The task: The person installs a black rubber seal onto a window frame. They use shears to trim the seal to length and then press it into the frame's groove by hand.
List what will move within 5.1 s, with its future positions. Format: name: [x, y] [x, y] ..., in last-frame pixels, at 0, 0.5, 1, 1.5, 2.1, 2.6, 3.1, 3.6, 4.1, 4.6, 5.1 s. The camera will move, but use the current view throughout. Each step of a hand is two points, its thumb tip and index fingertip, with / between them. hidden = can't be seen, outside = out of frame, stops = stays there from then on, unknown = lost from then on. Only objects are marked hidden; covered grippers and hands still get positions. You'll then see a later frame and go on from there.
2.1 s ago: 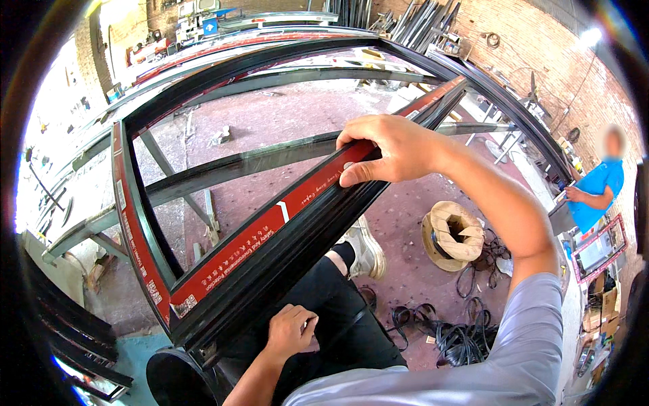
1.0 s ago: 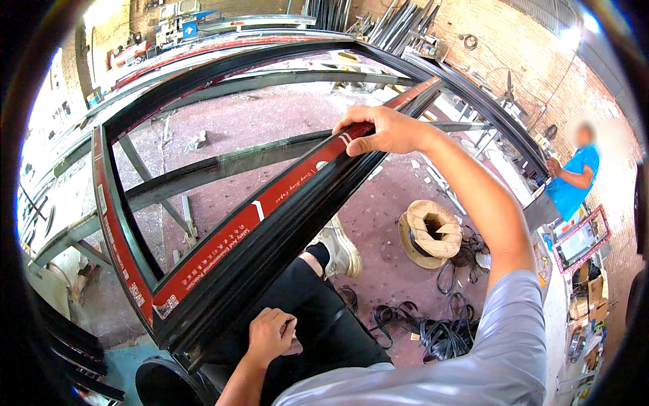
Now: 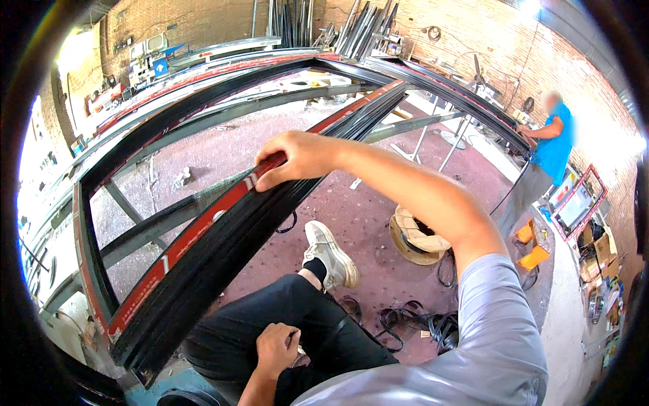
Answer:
black window frame with red tape: [208, 167] [181, 188] [166, 185] [172, 183] [170, 174] [173, 172] [170, 176] [163, 187] [169, 190] [175, 180] [187, 169]
left hand: [297, 333]/[295, 333] [294, 335]/[293, 333] [250, 296]/[244, 294] [249, 298]/[244, 297] [227, 305]/[223, 303] [235, 298]/[230, 296] stops
right hand: [261, 190]/[260, 170] [234, 212]/[230, 185] [231, 211]/[233, 184] [247, 206]/[246, 173] [260, 191]/[260, 165] [272, 184]/[269, 160] [245, 209]/[247, 180] [240, 213]/[244, 185] [295, 167]/[294, 144] [273, 177]/[275, 155] [291, 166]/[291, 152]

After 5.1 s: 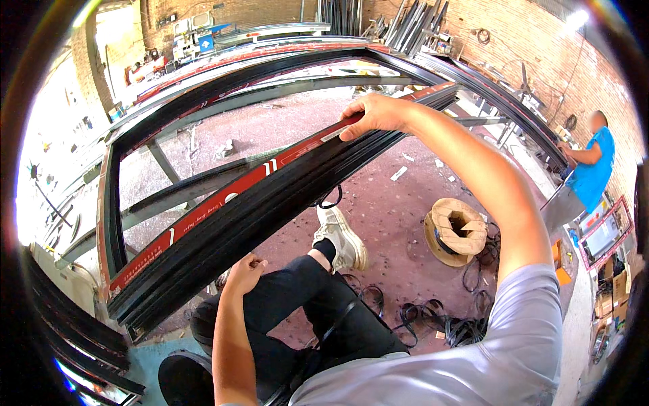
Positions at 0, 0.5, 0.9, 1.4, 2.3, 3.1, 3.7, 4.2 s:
right hand: [342, 141]/[342, 129] [347, 137]/[345, 124] [356, 134]/[353, 120] [364, 133]/[359, 117] [373, 128]/[366, 112] [375, 121]/[373, 108] [386, 116]/[382, 105] [392, 113]/[387, 101]

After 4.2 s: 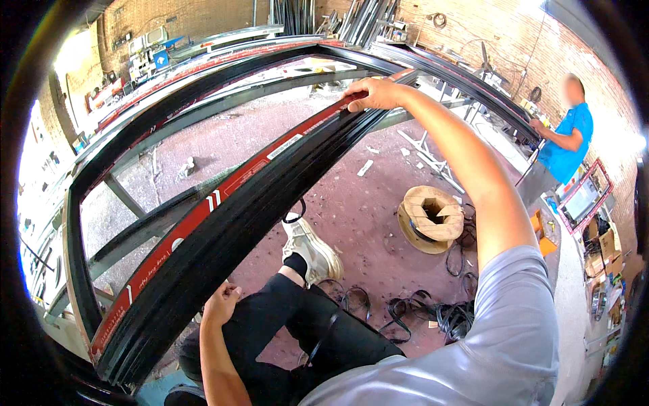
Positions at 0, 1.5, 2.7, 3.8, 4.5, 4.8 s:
black window frame with red tape: [188, 150] [184, 151] [202, 137] [169, 210] [206, 177] [222, 168]
left hand: [237, 290]/[234, 291] [236, 290]/[233, 290] [234, 281]/[230, 280] [86, 333]/[105, 333] [184, 300]/[180, 319] [340, 310]/[289, 295]
right hand: [347, 112]/[341, 99] [369, 100]/[364, 85] [222, 202]/[228, 174] [275, 212]/[291, 201] [300, 111]/[295, 117] [341, 174]/[336, 175]

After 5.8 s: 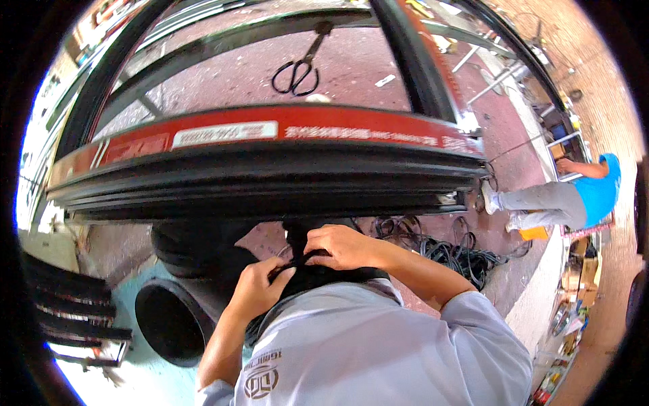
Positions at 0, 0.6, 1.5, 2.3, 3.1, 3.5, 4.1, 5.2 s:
black rubber seal strip: [296, 260] [194, 282] [269, 248] [271, 252] [261, 249] [239, 252] [254, 253] [233, 248]
left hand: [291, 272]/[287, 266] [204, 281]/[198, 272] [248, 265]/[243, 252] [244, 270]/[239, 253] [218, 257]/[211, 255] [155, 259]/[161, 253] [248, 263]/[252, 258] [236, 234]/[239, 235]
right hand: [311, 264]/[306, 252] [380, 207]/[381, 190] [314, 243]/[307, 235] [303, 267]/[289, 253] [319, 261]/[311, 259] [328, 253]/[319, 246] [330, 153]/[327, 135] [318, 172]/[332, 182]

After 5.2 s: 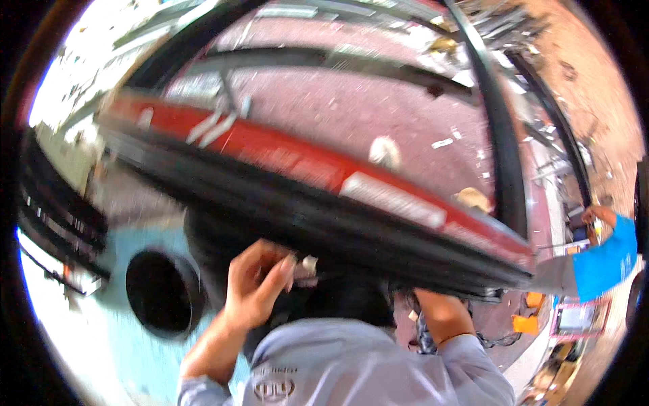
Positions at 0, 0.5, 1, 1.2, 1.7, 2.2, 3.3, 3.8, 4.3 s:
left hand: [290, 263]/[290, 262] [287, 288]/[289, 278] [295, 288]/[292, 279] [298, 290]/[295, 281] [302, 289]/[299, 281] stops
right hand: [371, 221]/[378, 232] [354, 317]/[372, 318] [353, 332]/[377, 321] [355, 330]/[379, 323] [354, 332]/[377, 323] [351, 328]/[372, 325] [351, 334]/[372, 327] stops

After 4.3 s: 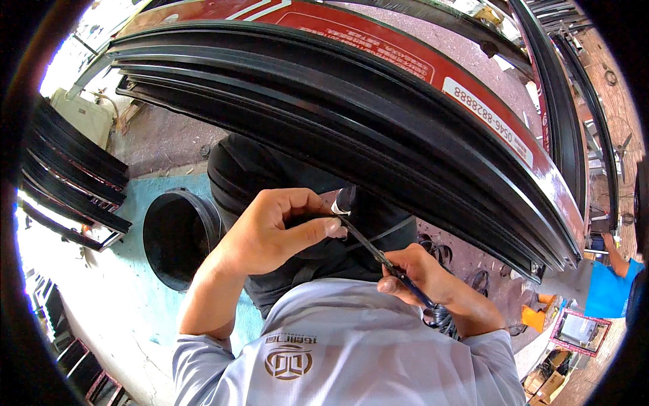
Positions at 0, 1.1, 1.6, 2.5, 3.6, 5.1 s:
left hand: [337, 226]/[333, 220] [334, 232]/[330, 225] [339, 231]/[332, 225] [336, 235]/[331, 226] [337, 236]/[331, 228] [332, 241]/[326, 234]
right hand: [373, 287]/[395, 290] [391, 291]/[397, 286] [394, 294]/[400, 288] [393, 294]/[402, 291] [391, 299]/[400, 294] [388, 294]/[397, 287]

